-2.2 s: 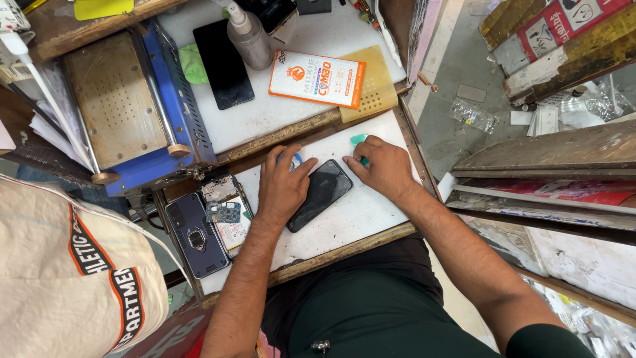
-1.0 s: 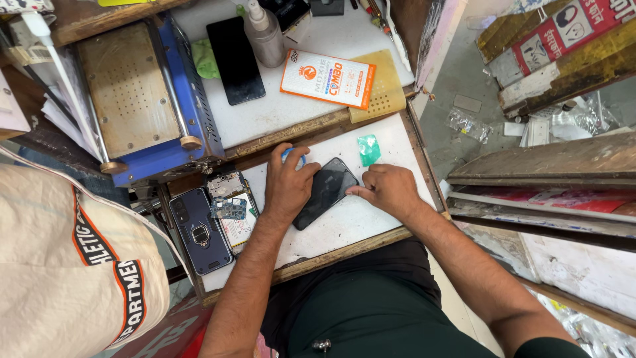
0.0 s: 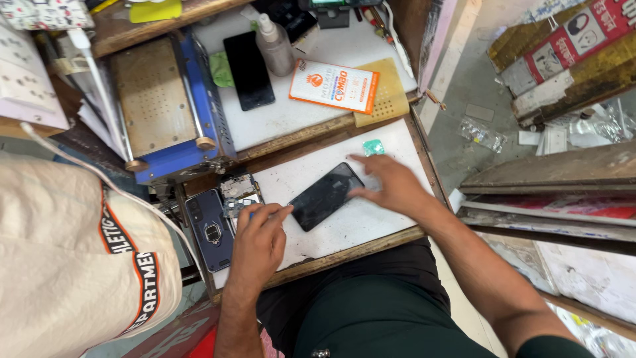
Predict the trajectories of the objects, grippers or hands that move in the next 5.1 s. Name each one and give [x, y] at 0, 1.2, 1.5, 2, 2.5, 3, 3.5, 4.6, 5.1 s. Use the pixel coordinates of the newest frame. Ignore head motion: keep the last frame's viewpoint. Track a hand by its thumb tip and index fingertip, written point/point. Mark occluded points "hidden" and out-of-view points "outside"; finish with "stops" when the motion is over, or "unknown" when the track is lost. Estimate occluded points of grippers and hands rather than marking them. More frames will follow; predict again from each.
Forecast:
blue spool of thin wire: [257, 215] [331, 238] [315, 237] [319, 237] [320, 235] [314, 232] [324, 233] [304, 233] [321, 241]
left hand: [280, 227]/[290, 209] [326, 266]/[288, 219] [315, 246]/[294, 210] [317, 245]/[302, 215] [322, 243]/[309, 224] [315, 240]/[301, 220] [326, 240]/[315, 221] [303, 237]/[296, 216] [323, 245]/[309, 220]
right hand: [350, 200]/[349, 157] [348, 245]/[341, 236] [359, 227]/[351, 227] [382, 211]/[372, 221] [329, 244]/[335, 221] [361, 216]/[365, 215] [337, 233]/[337, 222] [482, 159]/[471, 173] [411, 204]/[401, 186]

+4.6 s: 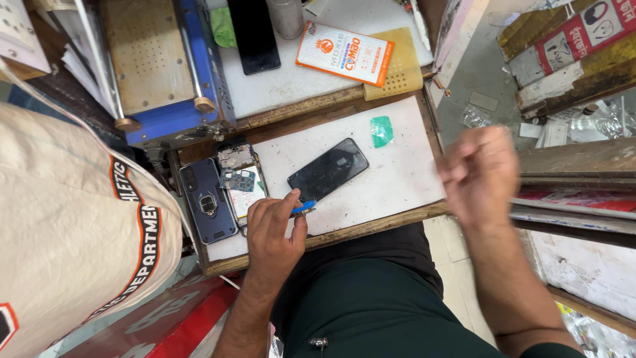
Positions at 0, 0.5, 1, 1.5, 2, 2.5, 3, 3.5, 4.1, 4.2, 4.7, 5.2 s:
blue spool of thin wire: [302, 209] [320, 218] [302, 220] [323, 210] [333, 215] [331, 214] [332, 219] [334, 213] [340, 220] stops
left hand: [300, 214]/[295, 191] [321, 223]/[309, 195] [302, 225]/[296, 204] [316, 222]/[307, 198] [326, 225]/[322, 210] [324, 223]/[319, 202] [325, 226]/[322, 204] [330, 222]/[324, 202] [335, 228]/[332, 207] stops
right hand: [492, 141]/[479, 156] [414, 185]/[407, 165] [364, 195]/[359, 199] [413, 176]/[408, 179] [357, 211]/[364, 199] [360, 204]/[362, 204] [363, 202]/[362, 205] [352, 210]/[351, 201] [369, 196]/[366, 197] [371, 192]/[370, 193] [365, 223]/[357, 194] [364, 201]/[362, 195]

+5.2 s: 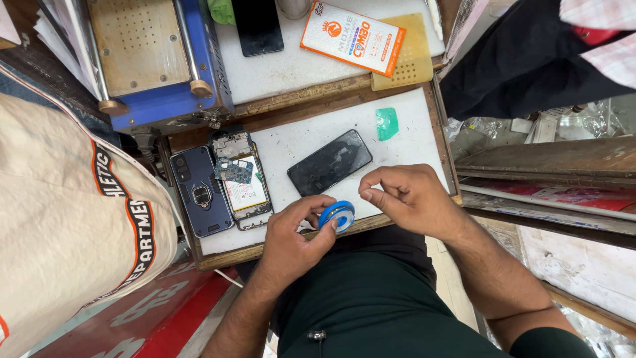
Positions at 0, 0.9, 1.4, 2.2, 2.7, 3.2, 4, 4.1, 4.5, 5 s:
blue spool of thin wire: [337, 217] [307, 192] [264, 184] [243, 187] [290, 205] [295, 197] [291, 184] [301, 180] [295, 181] [317, 193]
left hand: [333, 223]/[332, 200] [302, 201]/[301, 182] [261, 193]/[257, 171] [244, 195]/[236, 178] [292, 207]/[283, 195] [297, 200]/[290, 184] [296, 189]/[282, 170] [304, 185]/[291, 166] [300, 183]/[286, 168] [318, 201]/[310, 178]
right hand: [366, 196]/[364, 189] [410, 185]/[412, 176] [496, 156]/[495, 156] [461, 213]/[473, 188] [391, 249]/[380, 241] [354, 205]/[356, 202] [508, 138]/[507, 131] [419, 169]/[428, 152] [351, 197]/[354, 195] [440, 171]/[435, 173]

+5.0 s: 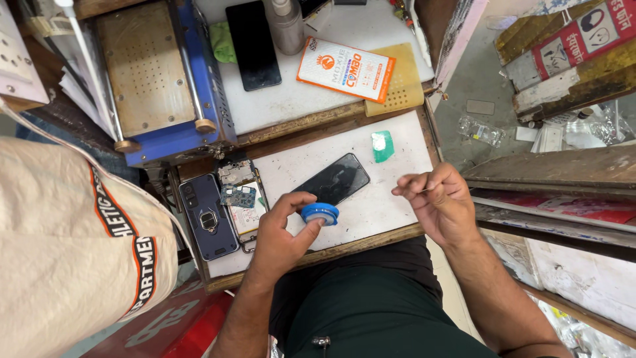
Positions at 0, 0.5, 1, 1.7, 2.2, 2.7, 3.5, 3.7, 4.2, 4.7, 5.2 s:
blue spool of thin wire: [319, 214] [318, 217] [309, 213] [243, 198] [308, 210] [302, 215] [304, 212] [317, 215] [317, 223] [309, 219] [274, 211]
left hand: [320, 221]/[312, 200] [324, 224]/[317, 206] [313, 218]/[306, 200] [249, 201]/[237, 185] [311, 215]/[304, 197] [308, 224]/[293, 190] [308, 221]/[292, 188] [318, 223]/[305, 189] [321, 232]/[308, 198] [312, 227]/[299, 195] [278, 218]/[260, 188]
right hand: [437, 191]/[432, 192] [457, 172]/[459, 173] [480, 170]/[480, 172] [509, 155]/[513, 149] [370, 207]/[358, 184] [367, 183]/[366, 188] [538, 172]/[530, 157] [376, 213]/[366, 193] [348, 217]/[339, 209] [376, 201]/[374, 205] [504, 159]/[499, 166]

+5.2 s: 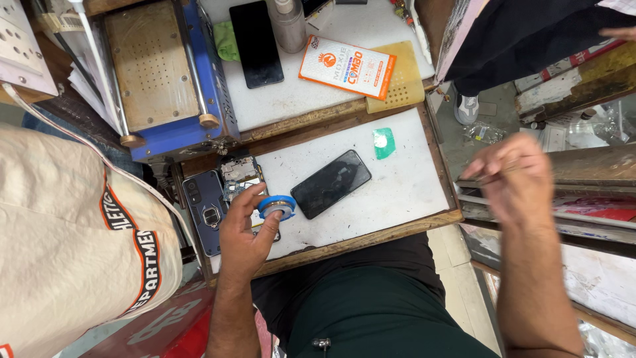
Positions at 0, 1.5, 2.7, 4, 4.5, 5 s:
blue spool of thin wire: [276, 208] [283, 209] [315, 215] [327, 214] [299, 208] [320, 211]
left hand: [280, 215]/[262, 185] [285, 217]/[270, 189] [318, 221]/[308, 191] [329, 220]/[324, 190] [304, 215]/[290, 186] [327, 217]/[321, 188]
right hand: [505, 155]/[500, 162] [538, 162]/[537, 166] [361, 198]/[361, 197] [352, 202]/[352, 199] [462, 144]/[458, 151] [335, 213]/[333, 200]

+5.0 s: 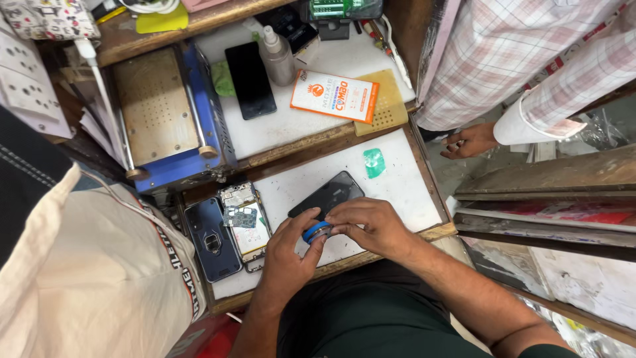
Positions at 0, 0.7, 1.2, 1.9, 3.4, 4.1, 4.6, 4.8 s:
blue spool of thin wire: [318, 232] [317, 240] [316, 239] [267, 237] [320, 240] [305, 241] [316, 246] [316, 243]
left hand: [325, 237]/[317, 209] [322, 245]/[312, 214] [319, 246]/[313, 216] [271, 242]/[260, 219] [323, 245]/[317, 218] [310, 245]/[297, 217] [319, 253]/[315, 224] [319, 249]/[316, 222]
right hand: [333, 233]/[329, 220] [377, 206]/[375, 209] [426, 187]/[424, 189] [467, 177]/[471, 175] [340, 232]/[338, 228] [414, 188]/[409, 194] [400, 187]/[402, 187] [353, 244]/[351, 236]

